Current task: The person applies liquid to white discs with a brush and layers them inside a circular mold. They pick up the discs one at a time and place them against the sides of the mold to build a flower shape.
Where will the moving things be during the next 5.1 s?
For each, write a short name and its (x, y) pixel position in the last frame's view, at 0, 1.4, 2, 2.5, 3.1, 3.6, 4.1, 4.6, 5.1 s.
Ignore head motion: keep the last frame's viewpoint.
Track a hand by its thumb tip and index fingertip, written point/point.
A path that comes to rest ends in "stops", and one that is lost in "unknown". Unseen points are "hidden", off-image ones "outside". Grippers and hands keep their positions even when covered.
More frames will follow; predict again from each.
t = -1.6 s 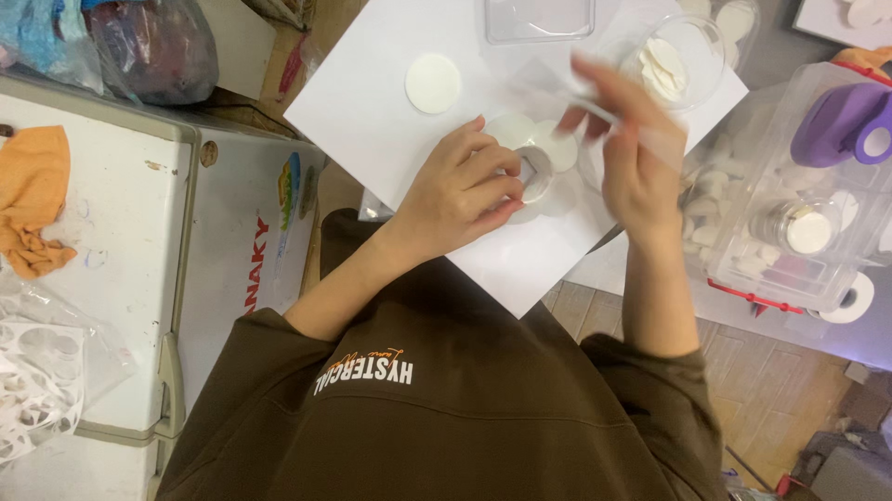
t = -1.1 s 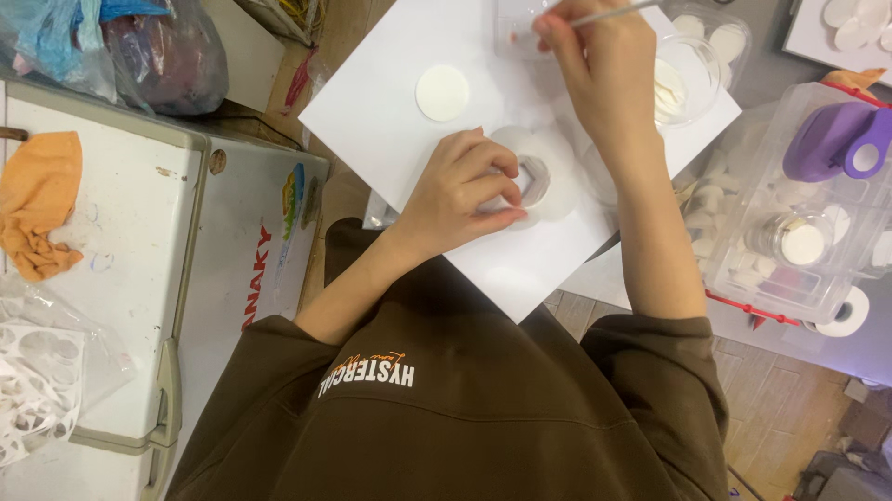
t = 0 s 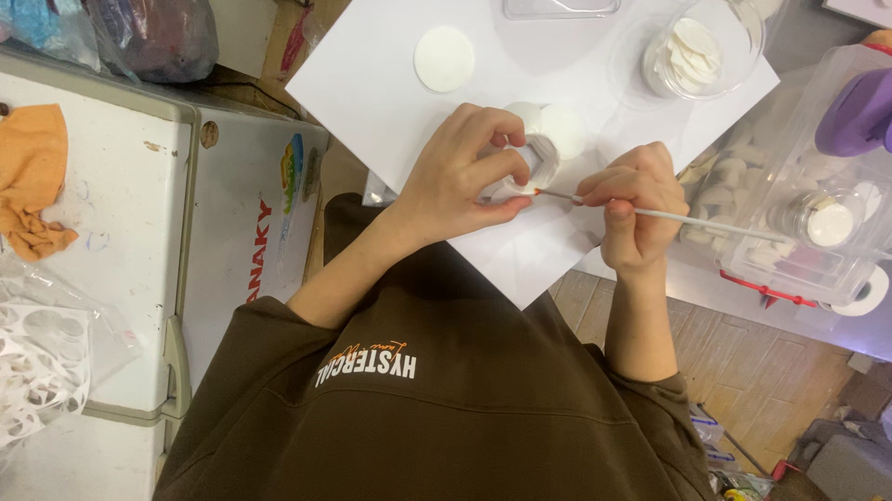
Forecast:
thin white paintbrush: (658, 214) (651, 206) (634, 195) (624, 195) (614, 179) (616, 175) (606, 177) (627, 178) (610, 177)
white disc flower with circular mold: (535, 153) (564, 166) (554, 165) stops
white disc: (445, 58) (445, 58) (445, 58) (434, 75) (517, 176) (539, 177) (541, 161) (550, 173) (543, 174)
white disc: hidden hidden hidden hidden hidden hidden (478, 123) (445, 111) (435, 114)
left hand: (524, 203)/(511, 183) (528, 200)/(561, 195) (512, 168)/(509, 97) (453, 98)/(441, 13) (540, 195)/(521, 128) (506, 179)/(518, 118) (462, 96)/(466, 97) (450, 101)/(427, 80) (534, 203)/(527, 187)
right hand: (614, 192)/(595, 197) (638, 198)/(638, 170) (592, 177)/(618, 151) (591, 184)/(619, 157) (547, 167)/(569, 159) (555, 165)/(571, 158) (550, 163)/(576, 114) (561, 173)/(585, 150) (548, 176)/(571, 141)

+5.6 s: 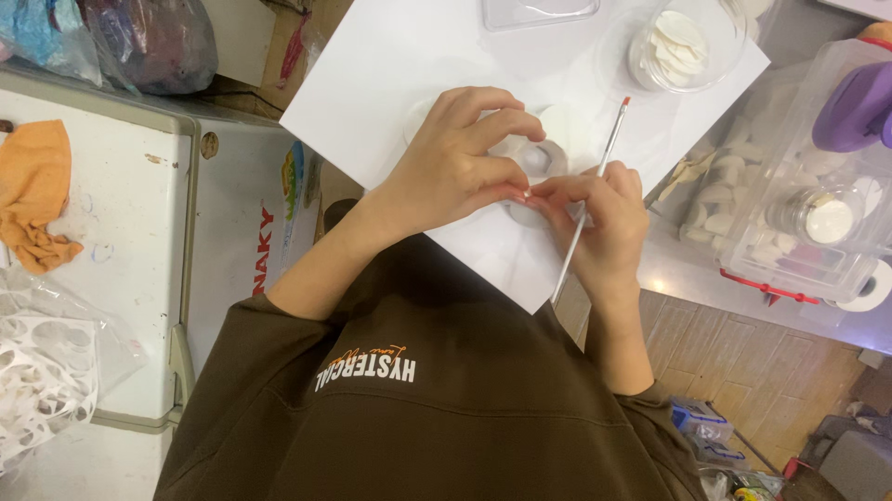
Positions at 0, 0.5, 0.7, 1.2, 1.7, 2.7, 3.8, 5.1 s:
thin white paintbrush: (590, 199) (583, 208) (586, 204) (587, 204) (573, 207) (603, 178) (605, 144) (596, 167)
white disc flower with circular mold: (538, 163) (540, 167) (542, 164) (536, 170) (536, 149) (536, 149) (536, 149) (531, 142)
white disc: hidden hidden hidden hidden (437, 142) (510, 164) (535, 165) (529, 175)
left hand: (523, 204)/(512, 186) (515, 196)/(505, 176) (512, 209)/(504, 189) (513, 208)/(497, 183) (450, 172)/(439, 111) (519, 155)/(499, 114) (544, 182)/(542, 95) (526, 193)/(498, 178)
right hand: (532, 199)/(547, 190) (539, 207)/(541, 194) (537, 208)/(542, 193) (535, 204)/(564, 214) (528, 204)/(539, 199) (540, 186)/(568, 142) (549, 160)/(558, 130) (537, 177)/(567, 181)

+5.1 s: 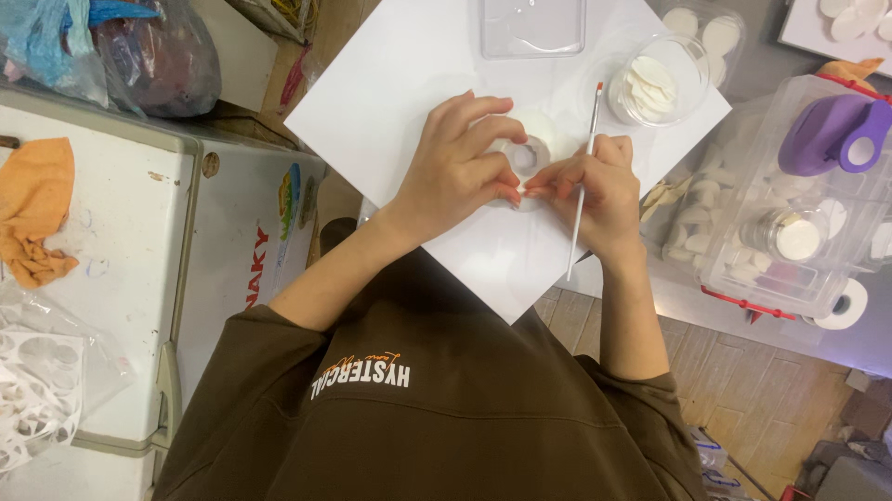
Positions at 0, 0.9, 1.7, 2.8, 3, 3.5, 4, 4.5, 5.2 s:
thin white paintbrush: (584, 181) (619, 111) (592, 213) (563, 226) (621, 211) (603, 171) (601, 164) (583, 203) (641, 174)
white disc flower with circular mold: (524, 157) (514, 172) (512, 172) (527, 161) (527, 161) (527, 161) (527, 161) (535, 166) (522, 174)
white disc: hidden hidden hidden (438, 190) (444, 178) (529, 180) (531, 176) (527, 196) hidden
left hand: (520, 204)/(494, 190) (500, 209)/(486, 196) (502, 209)/(487, 196) (443, 202)/(424, 170) (446, 179)/(422, 162) (518, 188)/(497, 155) (524, 193)/(509, 154) (520, 202)/(508, 195) (510, 215)/(500, 197)
right hand: (530, 190)/(558, 194) (586, 96)/(565, 112) (553, 206)/(536, 203) (511, 231)/(542, 203) (594, 214)/(581, 192) (536, 185)/(564, 162) (536, 181)/(563, 159) (531, 204)/(554, 209) (585, 142)/(567, 109)

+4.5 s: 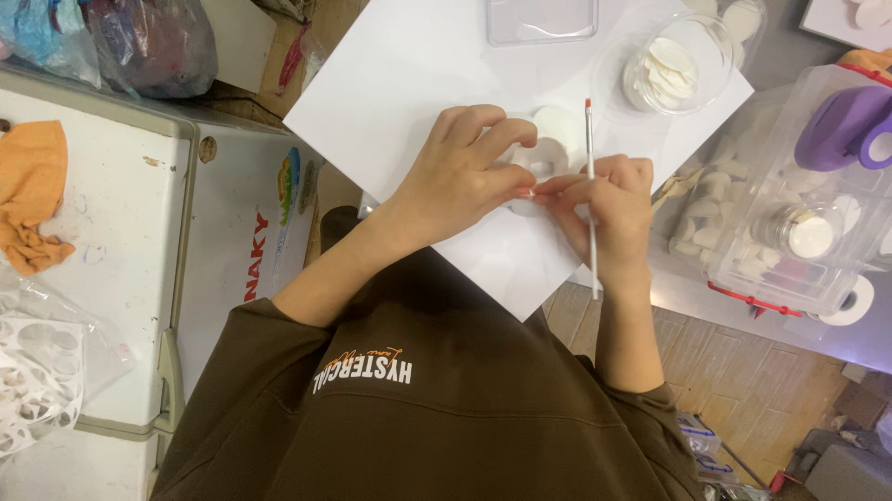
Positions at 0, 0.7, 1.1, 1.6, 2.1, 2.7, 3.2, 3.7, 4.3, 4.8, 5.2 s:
thin white paintbrush: (592, 198) (656, 171) outside (635, 203) (607, 218) (626, 222) (651, 227) outside (870, 215) outside (713, 198)
white disc flower with circular mold: (544, 159) (530, 167) (522, 175) (526, 168) (524, 167) (523, 167) (521, 168) (536, 172) (533, 174) (536, 173) (526, 177)
white disc: hidden hidden hidden hidden hidden hidden hidden hidden hidden (873, 219) (630, 192)
small stack of white discs: hidden hidden hidden hidden hidden hidden hidden hidden hidden (883, 220) (636, 192)
left hand: (526, 196)/(514, 188) (515, 208)/(506, 191) (505, 213)/(497, 193) (507, 206)/(495, 189) (511, 207)/(495, 189) (506, 205)/(498, 187) (496, 204)/(490, 186) (516, 202)/(501, 195) (502, 181)/(514, 170) (503, 195)/(515, 165) (503, 218)/(531, 145)
right hand: (538, 198)/(561, 203) (598, 136)/(579, 99) outside/(549, 21) (600, 192)/(567, 189) (572, 203)/(545, 201) (583, 205)/(562, 210) (617, 211)/(589, 199) outside (842, 210)/(868, 206) (886, 223)/outside (659, 193)/(688, 195)

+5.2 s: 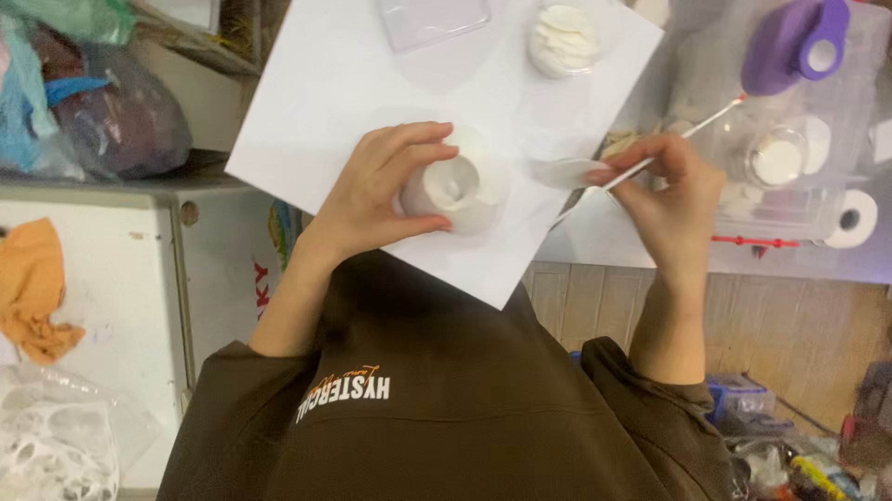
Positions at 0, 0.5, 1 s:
thin white paintbrush: (648, 161) (611, 157) (507, 166)
white disc flower with circular mold: (453, 182) (431, 175) (433, 183)
white disc: (569, 173) (538, 161) (444, 187)
small stack of white discs: (569, 173) (496, 142) (496, 142)
right hand: (597, 168)/(624, 163) (553, 149)/(589, 151) (455, 171)/(497, 169)

